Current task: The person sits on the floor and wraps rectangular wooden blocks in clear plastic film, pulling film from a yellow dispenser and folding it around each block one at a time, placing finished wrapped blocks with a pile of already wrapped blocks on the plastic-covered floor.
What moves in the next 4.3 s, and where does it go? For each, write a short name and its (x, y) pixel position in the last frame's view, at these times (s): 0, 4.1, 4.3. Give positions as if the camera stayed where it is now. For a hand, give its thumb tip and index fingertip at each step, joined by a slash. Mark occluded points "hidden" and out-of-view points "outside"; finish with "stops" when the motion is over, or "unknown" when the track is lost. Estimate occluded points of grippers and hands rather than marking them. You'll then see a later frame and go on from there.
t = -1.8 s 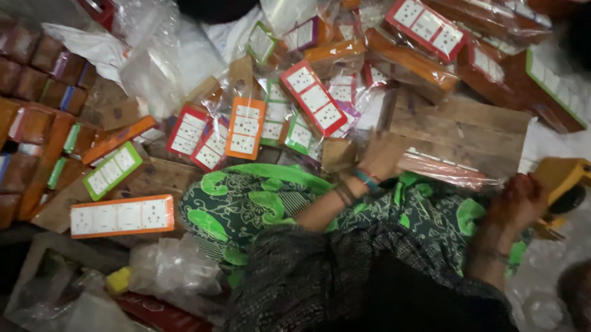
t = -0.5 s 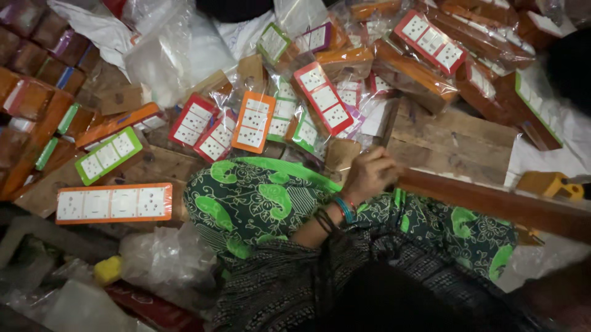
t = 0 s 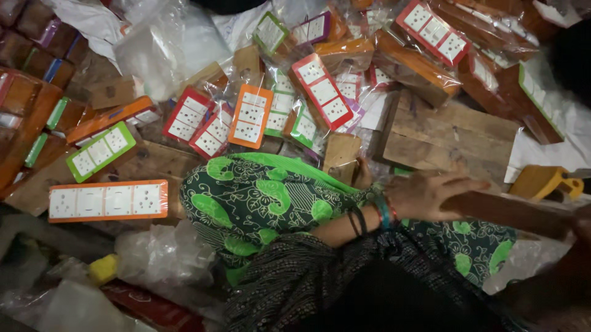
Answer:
long orange-edged wooden switchboard block in clear plastic: (513, 214) (463, 146) (453, 137)
left hand: (461, 221)/(481, 189) (407, 145)/(420, 134) (413, 144)/(424, 131)
right hand: (559, 232)/(581, 222) (516, 123)/(518, 121) (461, 129)/(464, 119)

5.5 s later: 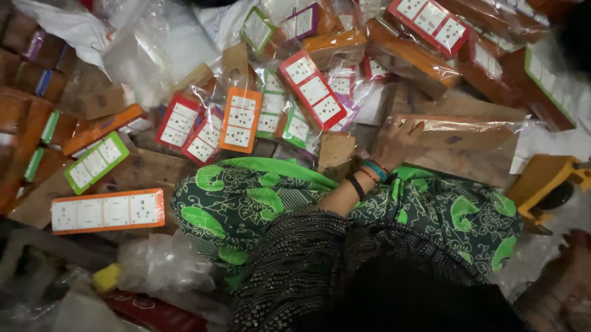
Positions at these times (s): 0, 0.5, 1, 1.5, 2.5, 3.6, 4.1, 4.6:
long orange-edged wooden switchboard block in clear plastic: (457, 135) (450, 138) (380, 136) (419, 165) (455, 141) (420, 154) (425, 140) (430, 137)
left hand: (425, 143)/(422, 121) (403, 140)/(415, 121) (382, 135)/(386, 129) (395, 148)/(405, 134) (400, 143)/(419, 118) (375, 123)/(373, 111) (435, 130)/(442, 122) (436, 142)/(461, 102)
right hand: (558, 224)/(565, 217) (559, 228)/(558, 224) (497, 253)/(497, 250) (485, 179)/(488, 179) (409, 147)/(419, 145) unknown

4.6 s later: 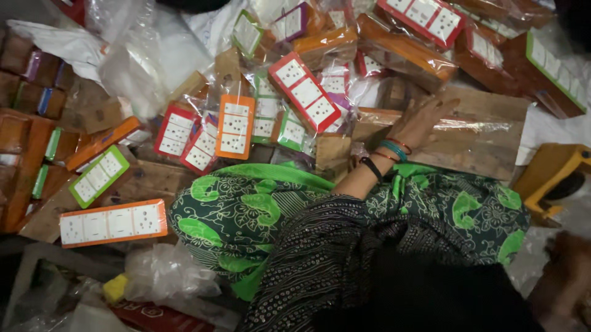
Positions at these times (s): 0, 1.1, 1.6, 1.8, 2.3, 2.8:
long orange-edged wooden switchboard block in clear plastic: (432, 131) (387, 146) (395, 148) (394, 147) (433, 142) (434, 134)
left hand: (437, 137)/(460, 97) (426, 148)/(414, 144) (428, 152)/(427, 147) (425, 149)/(423, 141) (428, 147)/(429, 104) outside/(411, 320)
right hand: (567, 228)/(562, 224) (486, 182)/(485, 187) (444, 153)/(448, 162) unknown

